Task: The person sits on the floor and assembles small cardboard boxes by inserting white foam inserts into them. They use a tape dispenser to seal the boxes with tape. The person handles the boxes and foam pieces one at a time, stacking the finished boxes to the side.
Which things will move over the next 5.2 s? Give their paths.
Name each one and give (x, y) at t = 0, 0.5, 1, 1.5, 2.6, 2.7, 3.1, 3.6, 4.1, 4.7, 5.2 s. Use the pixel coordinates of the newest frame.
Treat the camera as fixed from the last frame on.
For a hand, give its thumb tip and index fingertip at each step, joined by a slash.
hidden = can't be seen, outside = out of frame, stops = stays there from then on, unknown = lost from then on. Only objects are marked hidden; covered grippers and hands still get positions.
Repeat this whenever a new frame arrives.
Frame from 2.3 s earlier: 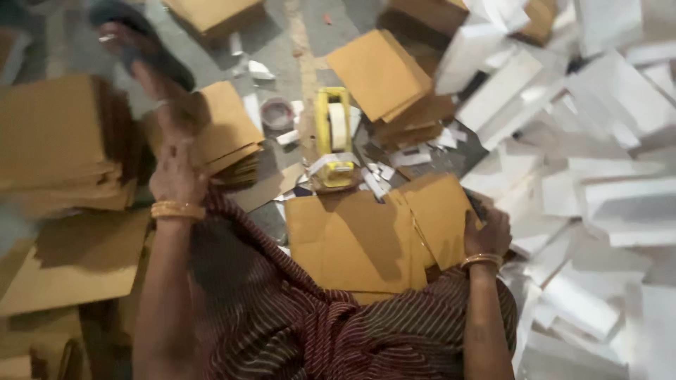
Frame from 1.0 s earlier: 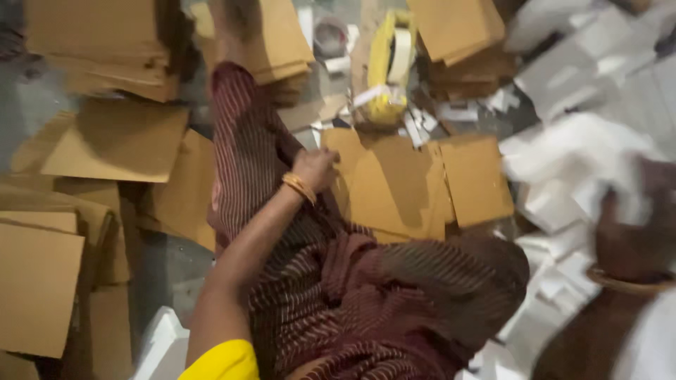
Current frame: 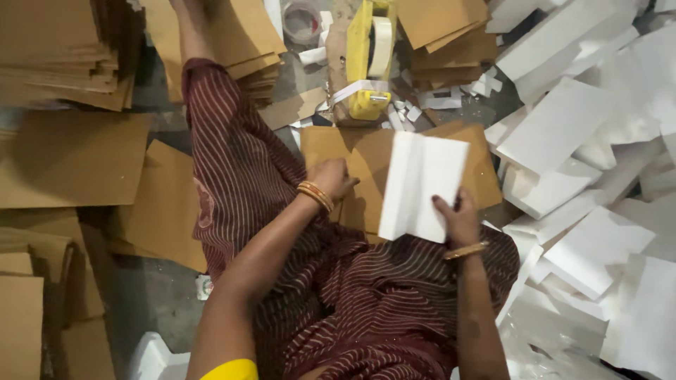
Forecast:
white L-shaped foam piece: (423, 187) (409, 185) (408, 181) (409, 178) (423, 195) (427, 193) (404, 179) (417, 178) (355, 172) (356, 173) (351, 171)
brown cardboard sheet: (370, 179) (370, 179) (370, 179) (370, 179) (370, 177) (370, 179) (388, 212) (391, 162) (363, 144) hidden hidden
left hand: (357, 181)/(342, 175) (357, 186)/(342, 181) (364, 194)/(356, 185) (354, 167)/(349, 169) (393, 212)/(387, 177) (390, 216)/(387, 178) (359, 204)/(360, 182) (366, 190)/(361, 168) (340, 164)/(336, 143) (350, 170)/(340, 143) (351, 169)/(339, 149)
right hand: (433, 199)/(442, 188) (416, 196)/(418, 194) (412, 188)/(415, 191) (414, 186)/(416, 188) (434, 201)/(442, 188) (434, 204)/(448, 189) (396, 195)/(409, 196) (390, 197)/(393, 192) (336, 207)/(324, 223) (395, 155)/(395, 135) (412, 156)/(418, 140)

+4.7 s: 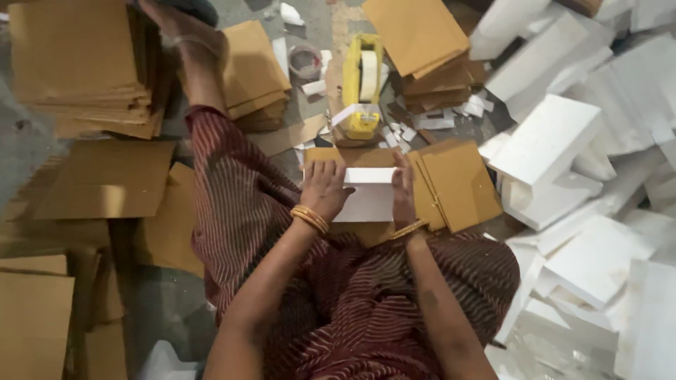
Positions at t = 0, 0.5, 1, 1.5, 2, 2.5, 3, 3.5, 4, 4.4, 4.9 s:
white L-shaped foam piece: (359, 191) (354, 189) (353, 187) (352, 184) (351, 185) (360, 194) (375, 179) (374, 180) (374, 180) (376, 173) (369, 168)
brown cardboard sheet: (462, 186) (462, 186) (456, 176) (449, 163) (431, 166) (428, 170) (350, 216) (362, 204) (361, 209) (367, 201) (363, 197)
left hand: (353, 188)/(342, 163) (355, 187)/(342, 169) (341, 182)/(342, 166) (345, 183)/(339, 164) (339, 181)/(339, 165) (347, 186)/(348, 166) (357, 187)/(358, 163) (350, 186)/(349, 167) (349, 192)/(346, 171) (349, 185)/(349, 171) (328, 180)/(315, 161)
right hand: (396, 172)/(397, 152) (416, 172)/(421, 156) (463, 181)/(494, 163) (450, 188)/(451, 178) (447, 178)/(444, 166) (435, 214)/(434, 191) (357, 234)/(346, 215) (339, 224)/(344, 199) (396, 185)/(421, 163) (387, 180)/(407, 153) (388, 182)/(407, 162)

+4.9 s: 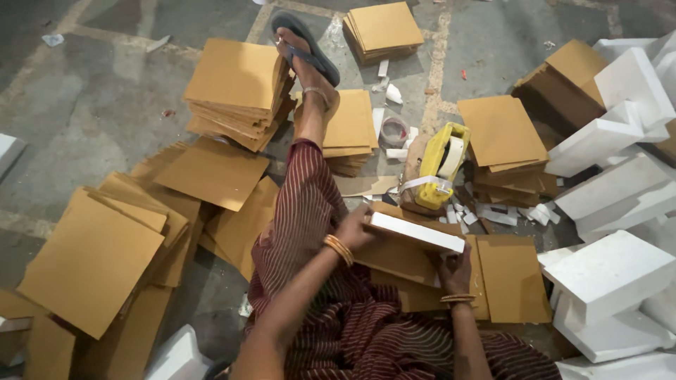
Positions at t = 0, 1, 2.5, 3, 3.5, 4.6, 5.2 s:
white L-shaped foam piece: (416, 233) (406, 223) (404, 208) (406, 212) (413, 221) (424, 239) (421, 225)
brown cardboard sheet: (404, 256) (394, 247) (395, 234) (403, 239) (406, 247) (413, 265) (412, 251)
left hand: (377, 231)/(371, 211) (370, 216)/(374, 196) (392, 211)/(397, 200) (393, 212)/(400, 200) (399, 221)/(404, 209) (392, 229)/(405, 217) (392, 226)/(406, 210)
right hand: (430, 252)/(452, 241) (420, 244)/(429, 235) (421, 241)/(418, 240) (442, 230)/(447, 220) (436, 217)/(430, 217) (454, 263)/(459, 242) (441, 179)/(437, 181)

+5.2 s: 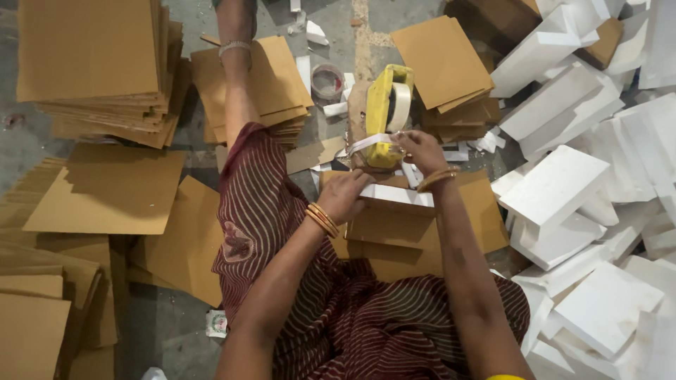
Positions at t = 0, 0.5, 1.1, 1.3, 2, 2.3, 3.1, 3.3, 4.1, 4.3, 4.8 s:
white L-shaped foam piece: (391, 194) (413, 183) (410, 188) (414, 186) (406, 194) (402, 201) (406, 204) (407, 200) (425, 172) (416, 191) (363, 185)
brown cardboard sheet: hidden hidden hidden hidden hidden hidden hidden hidden (407, 158) (402, 179) hidden
brown cardboard sheet: (387, 223) (406, 207) (408, 212) (397, 212) (399, 223) (395, 229) (393, 231) (393, 226) (416, 210) (412, 221) (370, 212)
left hand: (360, 201)/(372, 181) (376, 186)/(379, 165) (385, 193)/(377, 178) (379, 196)/(379, 177) (369, 202)/(370, 183) (372, 207)/(373, 189) (384, 211)/(384, 168) (394, 208)/(392, 166) (392, 215)/(385, 186) (382, 215)/(383, 191) (358, 191)/(359, 178)
right hand: (401, 138)/(397, 140) (381, 199)/(377, 195) (374, 209)/(369, 207) (391, 204)/(394, 203) (390, 179)/(389, 175) (390, 188)/(392, 187) (417, 220)/(416, 194) (417, 219)/(417, 191) (430, 224)/(442, 212) (392, 239)/(397, 226) (414, 172)/(412, 168)

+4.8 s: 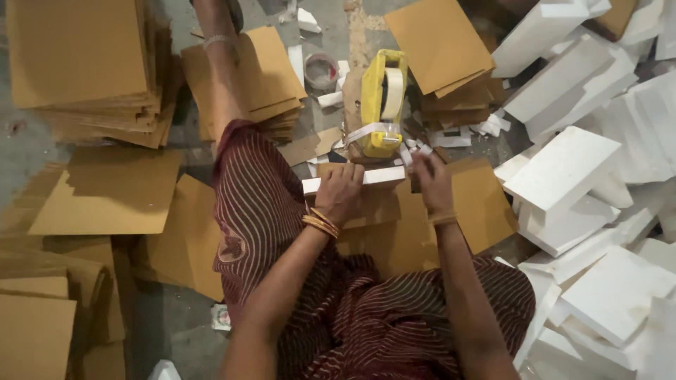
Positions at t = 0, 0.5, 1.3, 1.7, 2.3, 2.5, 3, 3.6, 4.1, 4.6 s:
white L-shaped foam piece: (361, 177) (368, 170) (368, 172) (372, 175) (382, 192) (398, 200) (399, 185) (415, 179) (418, 174) (408, 175)
brown cardboard sheet: (370, 205) (371, 199) (376, 201) (378, 203) (383, 224) (388, 229) (392, 212) (414, 202) (407, 199) (402, 207)
left hand: (357, 184)/(357, 171) (359, 177)/(361, 166) (363, 177)/(363, 166) (368, 180)/(371, 170) (379, 201)/(383, 189) (372, 199)/(379, 186) (361, 189)/(368, 172) (371, 185)/(377, 169) (392, 186)/(383, 173) (375, 188)/(378, 167)
right hand: (414, 161)/(411, 157) (394, 182)/(391, 180) (410, 165)/(406, 159) (395, 163)/(390, 164) (410, 195)/(414, 179) (420, 214)/(423, 191) (417, 134)/(412, 132) (388, 199)/(384, 197) (389, 195)/(385, 199) (402, 161)/(400, 160)

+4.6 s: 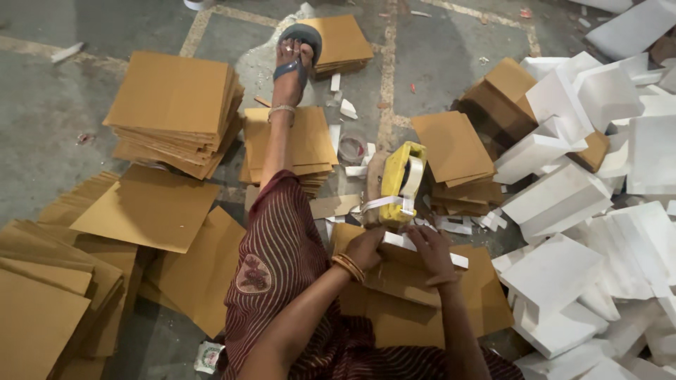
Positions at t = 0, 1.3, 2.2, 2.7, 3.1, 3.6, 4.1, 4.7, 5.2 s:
white L-shaped foam piece: (414, 246) (408, 251) (473, 269) (476, 238) hidden hidden hidden hidden hidden
brown cardboard sheet: (404, 274) (398, 275) (498, 292) (479, 274) hidden hidden hidden hidden hidden
white L-shaped foam piece: (551, 274) (551, 274) (551, 274) (551, 274) (551, 274) (539, 268) (474, 307) (419, 288) (404, 297)
brown cardboard sheet: (404, 320) (404, 320) (404, 320) (404, 320) (404, 320) (404, 320) (404, 320) (416, 233) (411, 244)
left hand: (382, 252)/(388, 233) (390, 257)/(394, 226) (379, 259)/(371, 234) (373, 276)/(374, 257) (368, 266)/(369, 252) (357, 264)/(362, 240) (377, 275)/(384, 253) (367, 251)/(369, 242) (358, 275)/(377, 240)
right hand: (412, 233)/(408, 231) (421, 276)/(426, 253) (492, 305)/(496, 302) (480, 284)/(479, 276) (323, 300)/(318, 267) (523, 290)/(537, 276) (521, 348)/(516, 338) (433, 317)/(441, 306) (417, 312)/(422, 308)

